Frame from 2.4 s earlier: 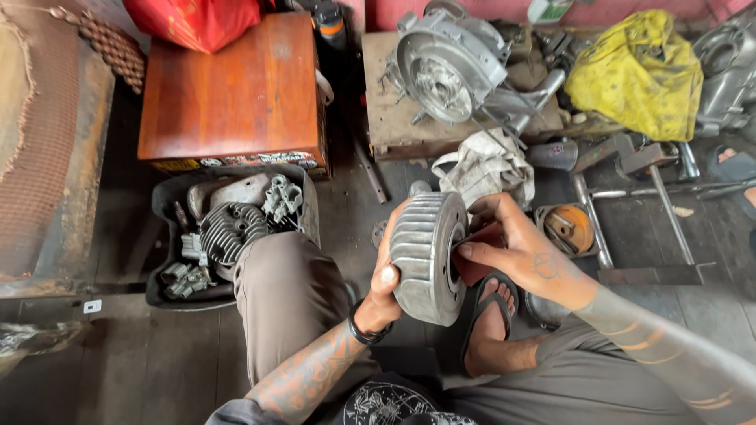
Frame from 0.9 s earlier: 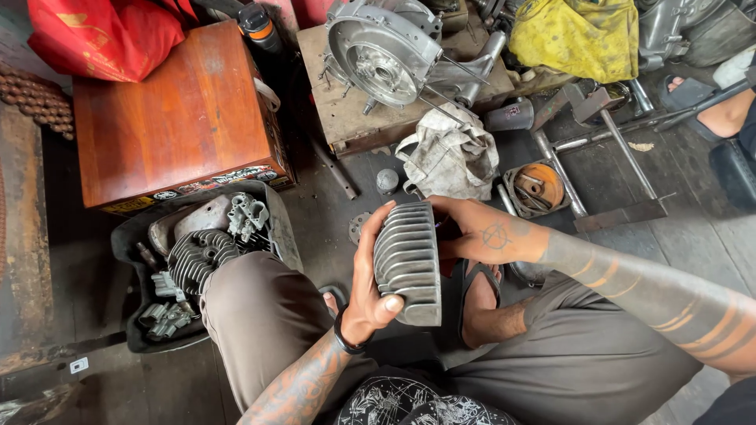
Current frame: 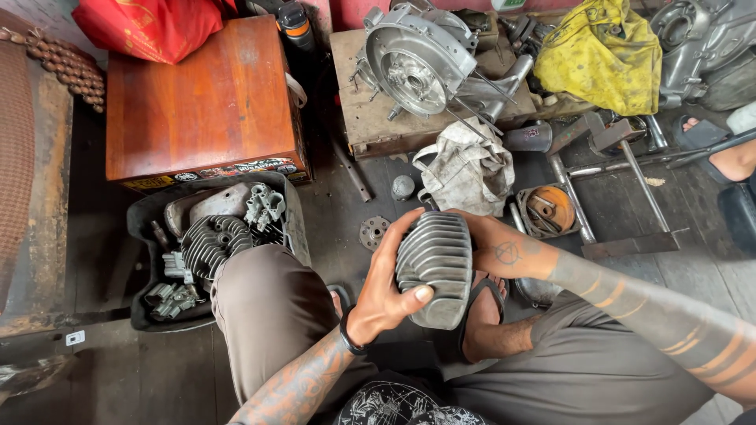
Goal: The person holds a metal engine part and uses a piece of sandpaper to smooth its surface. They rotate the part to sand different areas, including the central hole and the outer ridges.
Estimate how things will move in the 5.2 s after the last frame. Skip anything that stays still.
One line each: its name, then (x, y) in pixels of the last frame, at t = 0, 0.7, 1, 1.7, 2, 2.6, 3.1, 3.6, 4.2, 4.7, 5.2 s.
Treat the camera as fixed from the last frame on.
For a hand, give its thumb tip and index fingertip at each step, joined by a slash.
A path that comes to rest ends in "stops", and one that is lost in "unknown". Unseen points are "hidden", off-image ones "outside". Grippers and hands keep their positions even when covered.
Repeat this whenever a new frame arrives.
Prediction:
finned metal flywheel: (435, 269) (439, 275) (422, 262) (425, 270) (427, 270) (423, 268) (416, 259) (435, 276) (401, 271) (413, 313) (415, 256)
dark red sandpaper piece: hidden hidden (459, 243) (465, 241) (465, 240) (465, 237) (452, 242) (475, 218) (508, 185) (564, 200) (633, 211)
left hand: (429, 297)/(421, 208) (431, 292)/(437, 217) (407, 284)/(403, 212) (414, 287)/(414, 203) (416, 293)/(419, 201) (409, 295)/(402, 202) (389, 278)/(391, 205) (424, 265)/(433, 221) (335, 256)/(399, 225) (332, 319)/(387, 267) (329, 243)/(389, 202)
right hand: (441, 251)/(425, 223) (451, 265)/(431, 225) (437, 246)/(428, 212) (449, 262)/(433, 199) (455, 261)/(428, 191) (447, 260)/(432, 187) (432, 248)/(428, 195) (458, 285)/(441, 239) (500, 185)/(497, 174) (573, 188)/(585, 173) (643, 188)/(600, 192)

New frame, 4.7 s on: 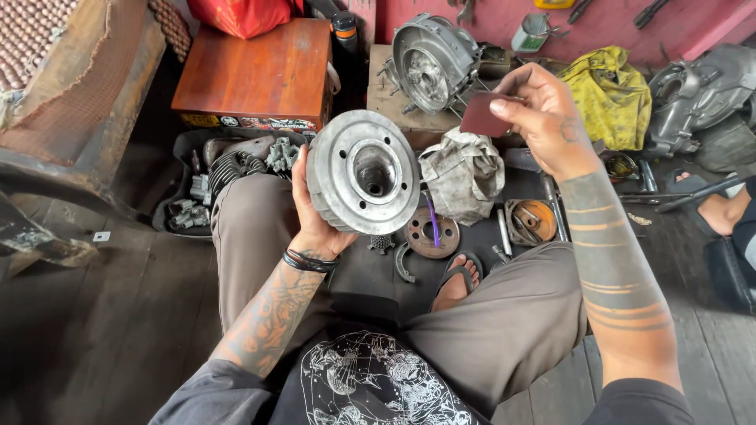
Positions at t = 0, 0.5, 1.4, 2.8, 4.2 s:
finned metal flywheel: (363, 172) (376, 144) (352, 141) (337, 124) (332, 123)
dark red sandpaper piece: (488, 114) (520, 105) (398, 121) (374, 148) (369, 152)
left hand: (303, 150)/(351, 133) (314, 103)/(367, 105) (292, 127)/(315, 102) (312, 121)/(334, 90) (305, 120)/(328, 87)
right hand: (494, 105)/(502, 93) (527, 88)/(500, 89) (414, 120)/(393, 110) (377, 154)/(373, 141) (377, 148)/(362, 148)

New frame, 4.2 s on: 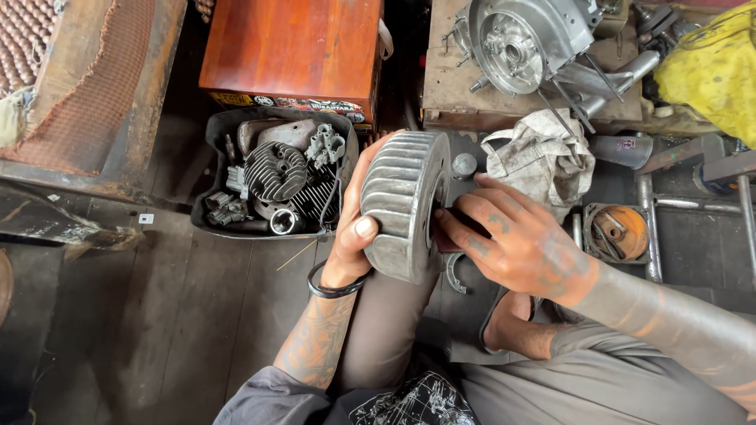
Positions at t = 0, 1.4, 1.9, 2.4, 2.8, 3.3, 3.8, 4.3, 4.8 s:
finned metal flywheel: (406, 207) (405, 214) (405, 211) (402, 208) (389, 207) (392, 207) (402, 210) (391, 209) (390, 211)
dark red sandpaper piece: (449, 224) (441, 238) (442, 234) (454, 248) (445, 246) (450, 237) (466, 235) (489, 208) (468, 207)
left hand: (371, 221)/(399, 137) (363, 245)/(395, 136) (368, 239)/(394, 131) (363, 241)/(394, 128) (348, 229)/(377, 124) (352, 229)/(382, 126) (366, 233)/(392, 127) (350, 236)/(379, 128) (354, 232)/(379, 126)
right hand: (461, 220)/(441, 219) (447, 253)/(434, 257) (452, 247)/(435, 248) (450, 256)/(420, 227) (436, 263)/(412, 223) (451, 256)/(417, 226) (467, 244)/(430, 217) (494, 220)/(478, 194) (483, 215)/(458, 199)

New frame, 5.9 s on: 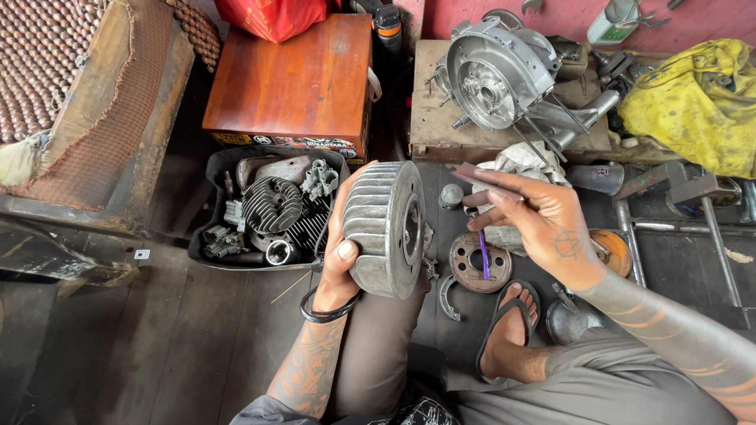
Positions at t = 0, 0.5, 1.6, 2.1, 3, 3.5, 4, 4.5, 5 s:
dark red sandpaper piece: (487, 184) (484, 191) (437, 240) (439, 238) (442, 249) (441, 246) (436, 254) stops
right hand: (488, 191)/(472, 167) (483, 210)/(478, 190) (435, 249)/(421, 236) (429, 245)/(404, 223) (429, 258)/(410, 239) (419, 247)/(407, 236) (430, 268)/(419, 263) (431, 267)/(417, 263) (429, 261)/(414, 256)

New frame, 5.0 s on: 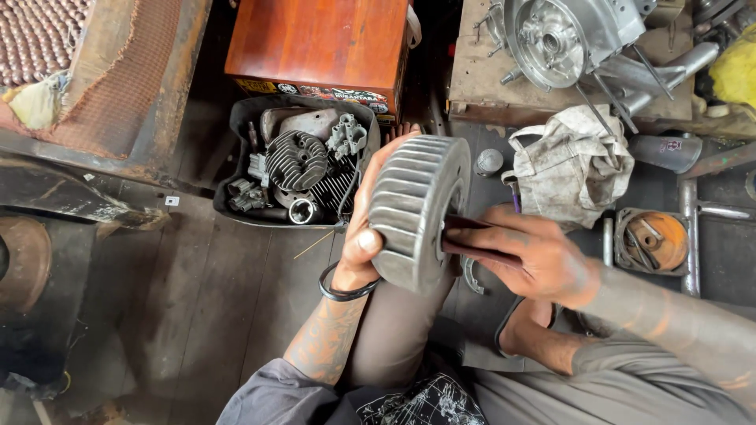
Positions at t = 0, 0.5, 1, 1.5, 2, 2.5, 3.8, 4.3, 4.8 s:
dark red sandpaper piece: (475, 242) (478, 228) (466, 220) (471, 228) (472, 241) (463, 238) (462, 238) (467, 216) (470, 217)
left hand: (371, 240)/(408, 130) (371, 231)/(408, 126) (375, 239)/(411, 130) (362, 225)/(405, 126) (364, 255)/(403, 132) (369, 262)/(401, 136) (369, 261)/(403, 135) (381, 250)/(422, 135) (380, 239)/(435, 138)
right hand: (466, 249)/(449, 242) (465, 240)/(455, 220) (483, 233)/(467, 225) (470, 236)/(450, 232) (477, 248)/(454, 249) (475, 246)/(454, 237) (480, 243)/(454, 242) (499, 226)/(471, 219) (484, 231)/(469, 219)

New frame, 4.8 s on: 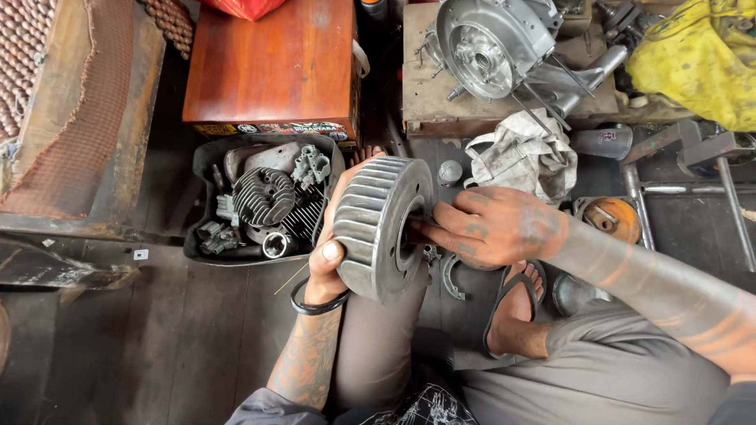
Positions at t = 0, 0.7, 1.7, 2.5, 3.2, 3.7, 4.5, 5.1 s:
finned metal flywheel: (383, 228) (377, 212) (380, 219) (382, 217) (387, 217) (387, 220) (389, 223) (387, 228)
dark red sandpaper piece: (423, 227) (418, 220) (422, 226) (440, 221) (431, 218) (429, 222) (437, 219) (445, 227)
left hand: (337, 259)/(379, 159) (337, 224)/(372, 163) (334, 234)/(378, 167) (339, 233)/(379, 156) (346, 227)/(376, 159) (347, 231)/(376, 158) (359, 239)/(382, 157) (360, 253)/(376, 160)
right hand: (438, 238)/(423, 229) (435, 234)/(418, 233) (435, 230)/(418, 230) (445, 233)/(433, 209) (446, 222)/(434, 215) (448, 229)/(435, 227) (443, 219)/(436, 213) (438, 236)/(432, 232)

